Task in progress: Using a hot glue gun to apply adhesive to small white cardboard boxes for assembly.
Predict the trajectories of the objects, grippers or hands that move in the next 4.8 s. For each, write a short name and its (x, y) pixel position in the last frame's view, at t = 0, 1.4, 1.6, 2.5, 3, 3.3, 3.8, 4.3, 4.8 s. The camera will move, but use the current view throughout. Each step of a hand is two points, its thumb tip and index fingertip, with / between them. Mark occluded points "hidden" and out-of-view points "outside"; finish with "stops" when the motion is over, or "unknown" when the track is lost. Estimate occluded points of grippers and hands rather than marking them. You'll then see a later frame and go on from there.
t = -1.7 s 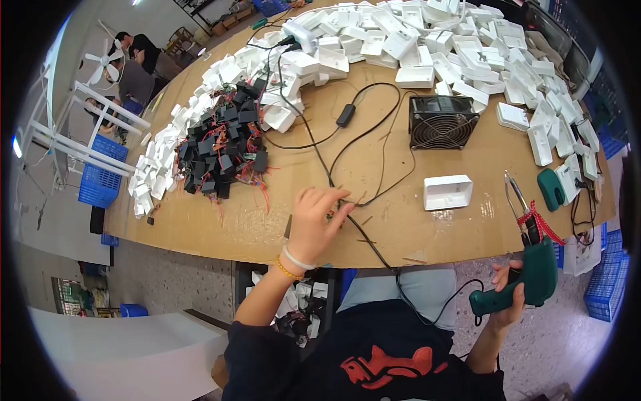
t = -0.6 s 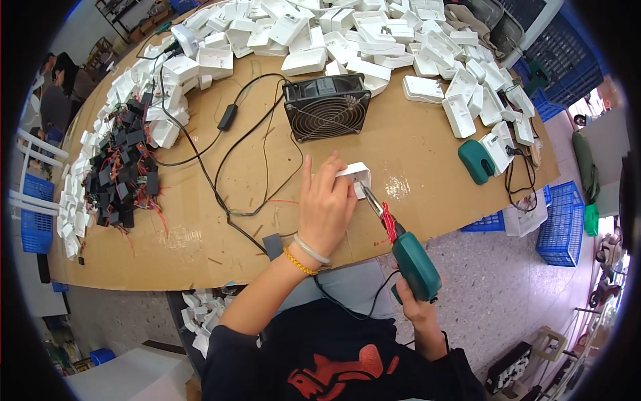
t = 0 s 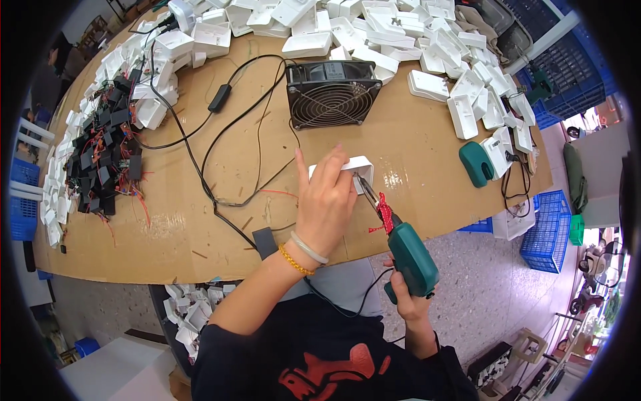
green soldering gun: (410, 255) (412, 251) (412, 251) (413, 251) (415, 250) (453, 255) (462, 237) (457, 242) (451, 246)
black module with wires: (264, 242) (264, 242) (264, 242) (265, 242) (265, 242) (266, 242) (268, 246) (271, 252) (275, 232)
left hand: (348, 182)/(348, 181) (349, 183)/(347, 176) (349, 183)/(347, 176) (350, 182)/(346, 181) (350, 181)/(347, 181) (351, 183)/(348, 181) (309, 189)/(303, 181) (286, 192)/(289, 182) (343, 189)/(347, 178)
right hand: (393, 273)/(396, 257) (395, 268)/(396, 264) (395, 271)/(398, 254) (395, 268)/(397, 268) (399, 270)/(399, 266) (437, 271)/(429, 243) (450, 250)/(432, 230) (447, 256)/(432, 232) (439, 263)/(434, 232)

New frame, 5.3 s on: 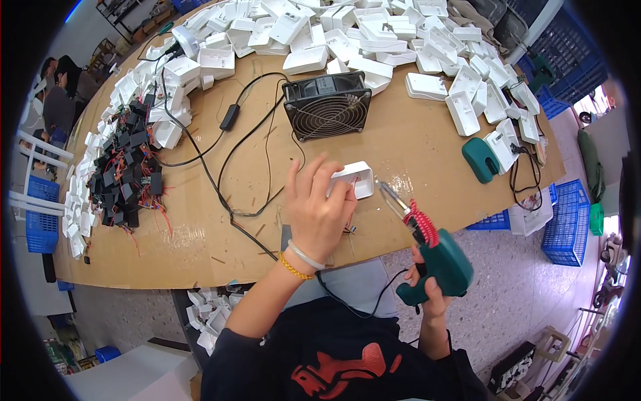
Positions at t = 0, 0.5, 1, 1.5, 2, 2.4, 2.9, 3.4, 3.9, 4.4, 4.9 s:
green soldering gun: (445, 261) (421, 249) (426, 250) stops
left hand: (346, 187)/(343, 188) (354, 185)/(351, 181) stops
right hand: (428, 280)/(422, 253) (403, 268)/(406, 254) (406, 267)/(408, 260) stops

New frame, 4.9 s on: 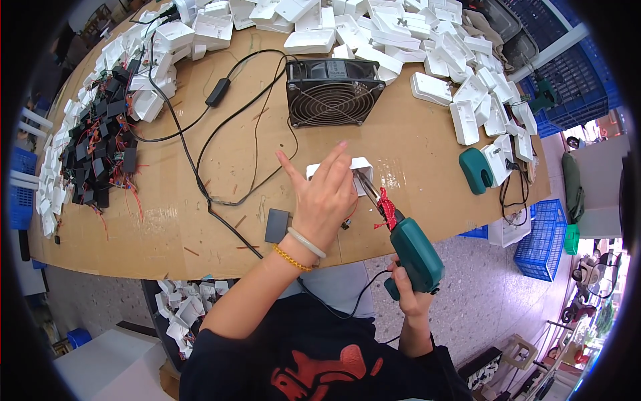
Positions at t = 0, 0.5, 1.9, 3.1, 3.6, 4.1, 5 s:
green soldering gun: (416, 252) (412, 252) (413, 254) (447, 257) (445, 227) (400, 250) (407, 250)
right hand: (394, 267)/(396, 261) (392, 268)/(395, 263) (393, 270)/(394, 265) (432, 276)/(425, 243) (437, 243)/(418, 222) (385, 270)/(393, 249) (389, 266)/(393, 261)

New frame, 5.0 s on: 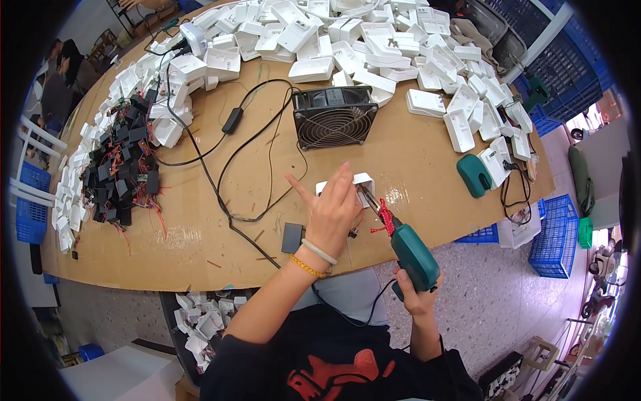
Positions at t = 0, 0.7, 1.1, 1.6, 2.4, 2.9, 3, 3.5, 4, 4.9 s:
green soldering gun: (413, 255) (412, 254) (412, 256) (448, 252) (446, 231) (463, 213) (460, 208) (462, 212) (463, 221) (448, 194)
small white box: (352, 190) (351, 190) (351, 190) (352, 190) (345, 194) (205, 311) (197, 321) (209, 332) hidden hidden
black module with wires: (291, 238) (291, 238) (291, 238) (291, 238) (290, 245) (219, 339) (217, 342) hidden hidden hidden
right hand: (397, 271)/(401, 266) (397, 272)/(401, 262) (397, 273)/(401, 263) (431, 271)/(429, 242) (438, 245)/(420, 230) (454, 224)/(435, 213) (452, 221)/(433, 210) (454, 223)/(436, 212) (449, 227)/(429, 216) (446, 207)/(421, 197)

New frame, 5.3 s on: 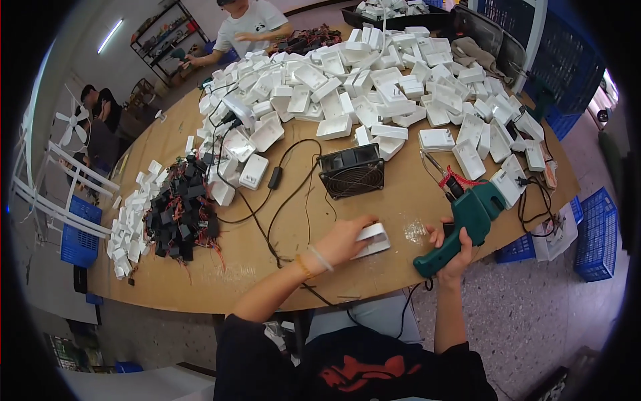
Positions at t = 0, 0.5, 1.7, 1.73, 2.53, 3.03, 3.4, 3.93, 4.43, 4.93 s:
green soldering gun: (471, 217) (479, 213) (479, 213) (480, 214) (479, 216) (480, 215) (477, 213) (468, 217) (402, 259) (407, 262)
left hand: (368, 242)/(378, 216) (215, 164)/(204, 161) (222, 220)/(221, 211) (223, 217)/(222, 208) (228, 269)/(225, 251) (167, 255)/(174, 246) (265, 257)/(267, 253) (328, 251)/(331, 246) (357, 279)/(361, 272) (348, 290)/(353, 284)
right hand: (466, 227)/(443, 220) (469, 226)/(450, 219) (472, 224)/(453, 217) (471, 224)/(452, 217) (471, 224)/(451, 216) (472, 225)/(453, 216) (470, 221)/(450, 214) (466, 227)/(446, 220) (373, 279)/(381, 259) (375, 281)/(381, 263)

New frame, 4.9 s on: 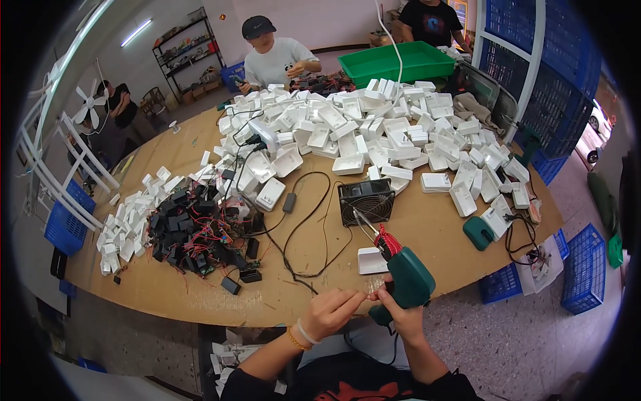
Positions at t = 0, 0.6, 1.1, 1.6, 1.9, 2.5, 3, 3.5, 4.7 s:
green soldering gun: (409, 277) (418, 278) (454, 277) (457, 297) (454, 300) (456, 294) (453, 300) (429, 328) (431, 317)
small white box: (373, 261) (373, 261) (373, 261) (373, 261) (373, 261) (373, 261) (373, 261) (384, 258) (388, 258)
black module with wires: hidden hidden hidden (334, 265) (334, 265) (250, 252) (316, 273) (318, 275) (321, 276)
left hand: (355, 302)/(362, 294) (308, 289)/(314, 282) (363, 264)/(365, 258) (380, 267)/(378, 264) (377, 269)/(377, 265) (304, 265)/(304, 265) (374, 271)/(374, 267) (382, 264)/(380, 262) (384, 262)/(380, 259)
right hand: (380, 293)/(386, 278) (384, 296)/(393, 278) (421, 289)/(431, 274) (435, 307)/(439, 293) (431, 309)/(434, 296) (435, 302)/(438, 290) (431, 311)/(434, 297) (411, 340)/(415, 328) (415, 331)/(421, 316)

